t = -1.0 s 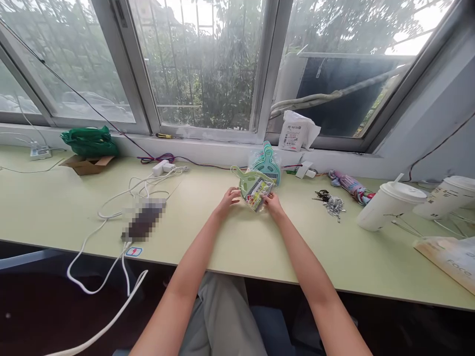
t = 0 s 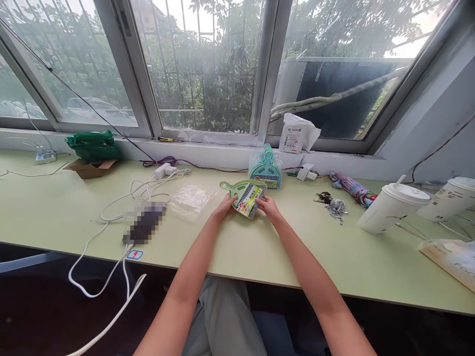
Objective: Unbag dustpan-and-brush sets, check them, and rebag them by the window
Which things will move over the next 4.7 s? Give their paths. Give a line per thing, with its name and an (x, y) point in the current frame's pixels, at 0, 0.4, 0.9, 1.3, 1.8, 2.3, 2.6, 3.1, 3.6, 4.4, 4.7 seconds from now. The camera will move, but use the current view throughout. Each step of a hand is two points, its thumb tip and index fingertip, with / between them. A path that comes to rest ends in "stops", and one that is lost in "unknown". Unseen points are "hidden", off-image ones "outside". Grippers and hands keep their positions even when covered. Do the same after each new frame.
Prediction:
light green dustpan: (245, 194) (240, 194) (247, 207) (248, 210) (242, 211) (243, 210) (262, 213) (263, 213) (258, 200) (233, 187) (237, 189)
small green brush with gray bristles: (245, 194) (241, 196) (244, 210) (261, 205) (285, 216) (282, 216) (265, 216) (266, 213) (255, 208) (236, 190) (239, 191)
yellow-green label card: (249, 200) (293, 192) (310, 200) (310, 200) (310, 200) (310, 200) (310, 200) (310, 200) (310, 200) (264, 201) (269, 190)
right hand: (254, 199)/(257, 196) (293, 191)/(288, 194) (249, 200)/(250, 200) (266, 189)/(258, 194) (286, 201)/(288, 204) (277, 206)/(281, 206) (256, 206)/(258, 207) (255, 208)/(255, 208) (258, 192)/(258, 193) (263, 204)/(261, 200) (268, 193)/(266, 187)

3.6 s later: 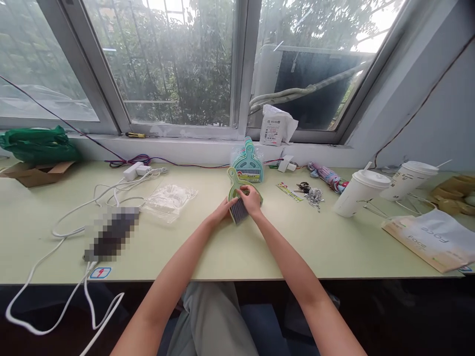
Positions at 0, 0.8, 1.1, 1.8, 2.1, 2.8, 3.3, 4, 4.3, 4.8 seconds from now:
light green dustpan: (240, 197) (215, 185) (219, 187) (225, 186) (224, 186) (228, 185) (233, 190) (233, 189) (234, 191) (236, 192)
small green brush with gray bristles: (238, 205) (218, 188) (221, 188) (226, 186) (226, 186) (230, 185) (234, 189) stops
yellow-green label card: (290, 192) (247, 197) (250, 186) (228, 196) (228, 195) (234, 193) (239, 195) stops
clear plastic bag: (170, 202) (170, 202) (170, 202) (170, 202) (170, 202) (170, 202) (195, 193) (201, 193) (208, 204) (201, 198)
left hand: (236, 197)/(235, 191) (211, 190)/(210, 186) (215, 190)/(213, 187) (224, 196)/(220, 188) (225, 195)/(221, 187) (221, 191)/(223, 186) (198, 198)/(204, 191) (199, 201)/(203, 197) (203, 193)/(204, 191) (210, 196)/(213, 190)
right hand: (241, 189)/(241, 189) (246, 200)/(244, 196) (250, 188)/(248, 183) (230, 197)/(229, 190) (231, 197)/(232, 191) (235, 195)/(237, 192) (240, 195)/(243, 193) stops

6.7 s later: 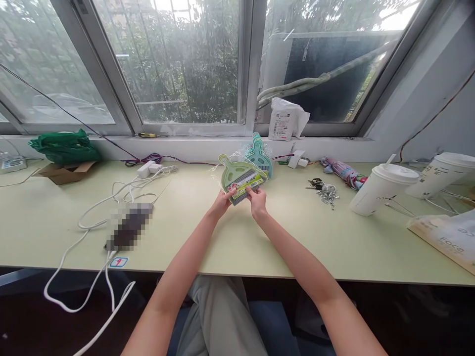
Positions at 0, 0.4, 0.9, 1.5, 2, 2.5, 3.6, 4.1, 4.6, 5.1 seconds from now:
light green dustpan: (240, 178) (240, 177) (241, 177) (231, 180) (230, 186) (235, 186) (246, 176) (255, 169) stops
small green brush with gray bristles: (241, 178) (240, 177) (241, 177) (232, 180) (230, 185) (235, 186) (247, 179) (255, 172) stops
yellow-green label card: (246, 185) (246, 184) (247, 184) (235, 187) (233, 192) (238, 193) (246, 186) (254, 178) stops
clear plastic bag: (237, 170) (235, 172) (239, 172) (231, 184) (230, 188) (234, 188) (246, 177) (255, 169) stops
left hand: (237, 189)/(238, 182) (241, 195)/(241, 186) (238, 188)/(235, 181) (225, 187)/(221, 180) (223, 192)/(226, 189) (232, 201)/(233, 193) (230, 192)/(223, 179) (241, 180)/(239, 171) (241, 177)/(240, 168) (230, 187)/(226, 179)
right hand: (246, 186)/(249, 185) (246, 185)/(251, 184) (247, 186)/(249, 185) (247, 190)/(247, 189) (251, 190)/(246, 187) (253, 189)/(253, 184) (259, 187)/(263, 184) (271, 179)/(271, 174) (265, 174)/(272, 166) (272, 188)/(279, 177)

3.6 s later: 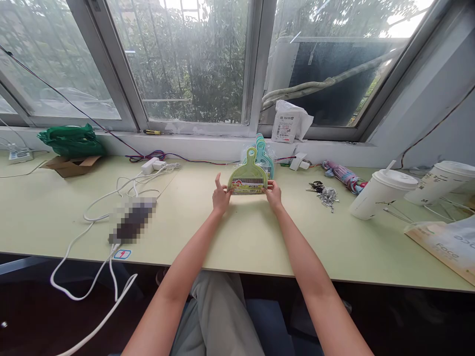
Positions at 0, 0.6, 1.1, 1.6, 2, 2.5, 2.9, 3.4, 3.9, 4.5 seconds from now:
light green dustpan: (249, 176) (257, 169) (257, 166) (258, 168) (258, 168) (258, 168) (258, 168) (259, 169) (241, 191) (243, 185)
small green brush with gray bristles: (249, 179) (257, 172) (257, 168) (258, 171) (258, 171) (258, 171) (258, 171) (259, 172) (241, 192) (243, 186)
yellow-green label card: (248, 186) (255, 178) (256, 175) (257, 178) (257, 178) (257, 178) (257, 178) (258, 179) (242, 201) (248, 196)
clear plastic bag: (249, 177) (257, 169) (257, 166) (258, 168) (258, 168) (258, 168) (258, 168) (258, 169) (240, 191) (244, 188)
left hand: (232, 190)/(226, 178) (242, 179)/(241, 171) (243, 176)/(242, 168) (232, 186)/(228, 178) (229, 197)/(230, 190) (228, 197)/(230, 189) (227, 193)/(228, 186) (227, 189)/(227, 184) (233, 186)/(233, 182) (229, 181)/(231, 178)
right hand: (261, 187)/(265, 184) (272, 180)/(273, 175) (267, 175)/(274, 167) (273, 188)/(280, 178) (270, 199)/(263, 196) (269, 196)/(263, 194) (276, 178)/(279, 174) (277, 175)/(276, 174) (260, 186)/(260, 185) (251, 189)/(257, 188)

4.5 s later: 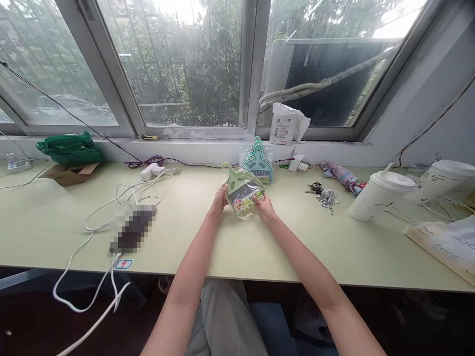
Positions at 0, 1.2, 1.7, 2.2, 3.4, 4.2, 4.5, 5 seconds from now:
light green dustpan: (243, 190) (237, 193) (246, 202) (232, 198) (243, 206) (261, 205) stops
small green brush with gray bristles: (243, 191) (238, 196) (244, 207) hidden (275, 214) (264, 207) (264, 209) (263, 212)
yellow-green label card: (248, 201) (271, 190) (302, 194) stops
clear plastic bag: (244, 193) (166, 182) stops
left hand: (229, 186)/(230, 183) (228, 188)/(229, 190) (240, 191)/(244, 188) (221, 193)/(223, 191) (228, 199)/(227, 203) (241, 204)/(250, 196) (243, 207)/(250, 209) (246, 199)/(247, 186)
right hand: (251, 194)/(257, 192) (277, 186)/(276, 196) (249, 193)/(251, 196) unknown

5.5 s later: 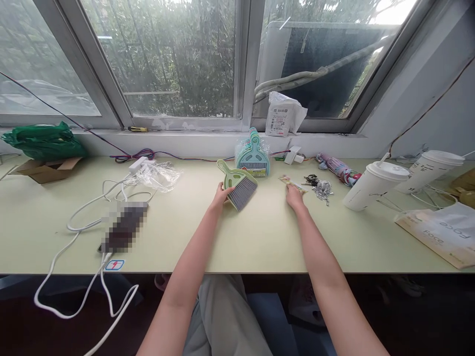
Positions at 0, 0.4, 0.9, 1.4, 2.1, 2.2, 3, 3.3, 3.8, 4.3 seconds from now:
light green dustpan: (238, 185) (222, 181) (225, 180) (236, 182) (243, 186) (244, 185) (244, 187) (244, 187) (238, 191) (239, 180)
small green brush with gray bristles: (240, 189) (225, 182) (228, 181) (237, 182) (244, 186) (244, 184) (244, 186) (245, 187) (239, 190) (240, 180)
yellow-green label card: (291, 183) (257, 188) (257, 192) (242, 186) (247, 187) (248, 186) (250, 188) (250, 187) (243, 191) (243, 184)
clear plastic bag: (157, 176) (157, 176) (157, 176) (157, 176) (157, 176) (157, 176) (209, 191) (203, 183) (211, 178) (218, 168)
left hand: (235, 188)/(230, 183) (220, 185)/(216, 181) (222, 185)/(218, 181) (236, 185)/(231, 182) (236, 189)/(235, 185) (220, 183)/(220, 183) (213, 197)/(207, 192) (209, 188)/(209, 190) (216, 187)/(218, 188) (213, 178)/(192, 172)
right hand: (289, 192)/(284, 183) (256, 195)/(252, 192) (260, 190)/(257, 187) (240, 194)/(240, 184) (249, 192)/(252, 187) (251, 191)/(253, 186) (252, 190)/(254, 185) (253, 191)/(254, 185) (246, 194)/(248, 190) (245, 188)/(247, 186)

